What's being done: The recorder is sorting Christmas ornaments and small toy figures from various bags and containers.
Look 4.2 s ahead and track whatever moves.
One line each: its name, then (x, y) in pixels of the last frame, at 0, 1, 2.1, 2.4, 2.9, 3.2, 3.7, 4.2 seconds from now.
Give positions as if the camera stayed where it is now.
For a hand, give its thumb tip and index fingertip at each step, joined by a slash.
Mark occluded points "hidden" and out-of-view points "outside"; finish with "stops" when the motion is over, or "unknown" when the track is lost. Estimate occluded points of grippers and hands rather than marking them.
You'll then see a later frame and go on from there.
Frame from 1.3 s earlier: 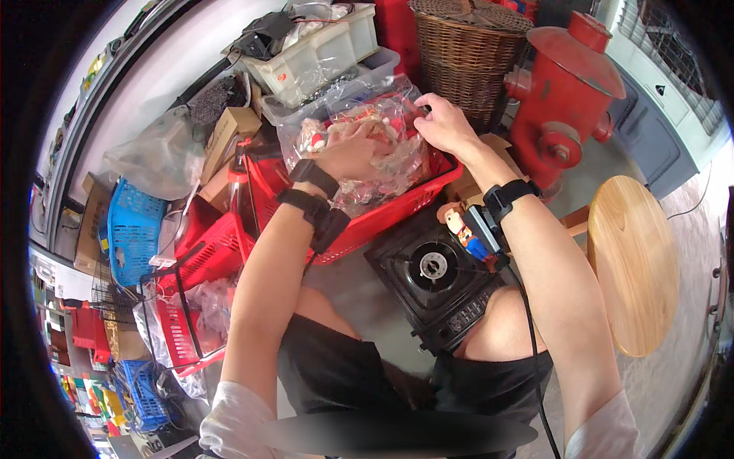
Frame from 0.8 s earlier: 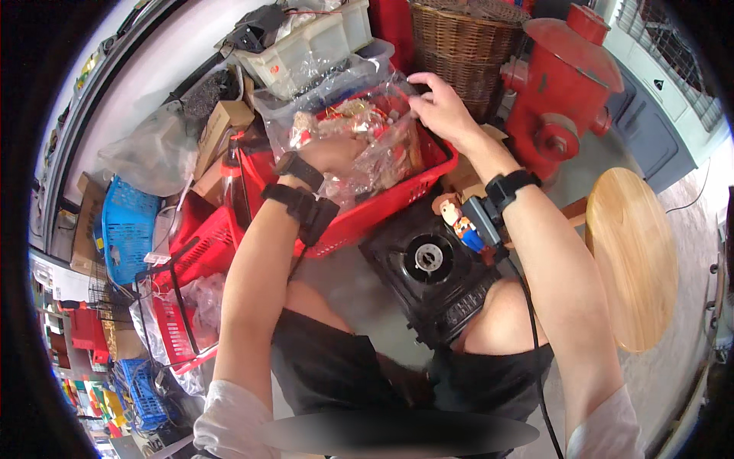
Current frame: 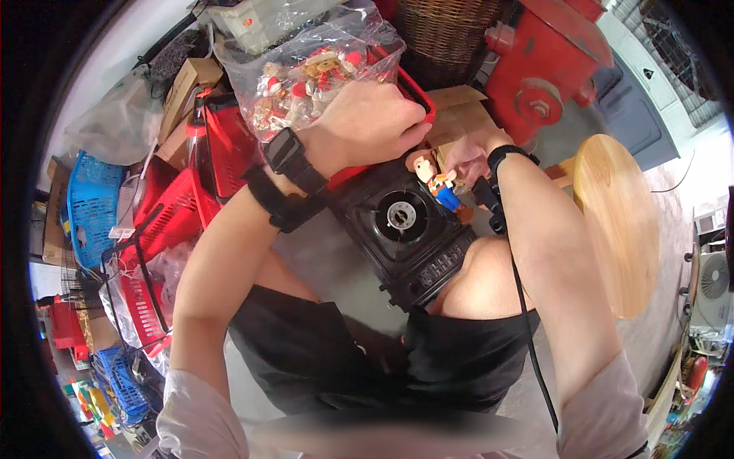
cowboy Woody toy figure: (437, 186) (430, 129) (274, 24) (303, 52) (280, 50) stops
clear plastic bag of Christmas ornaments: (312, 78) (312, 78) (312, 78) (312, 78) (323, 79) (320, 81) (324, 89) (319, 82)
left hand: (373, 83)/(360, 86) (350, 81)/(343, 73) (283, 46)/(278, 32) (305, 79)/(289, 59) (304, 94)/(281, 91) (291, 95)/(270, 89) (303, 85)/(278, 84) (296, 70)/(281, 73)
right hand: (437, 172)/(447, 174) (395, 87)/(417, 98) (379, 25)/(374, 30) (387, 31)/(385, 34) (367, 54)/(376, 45) (364, 52)/(372, 45) (365, 46)/(371, 39) (367, 36)/(374, 34)

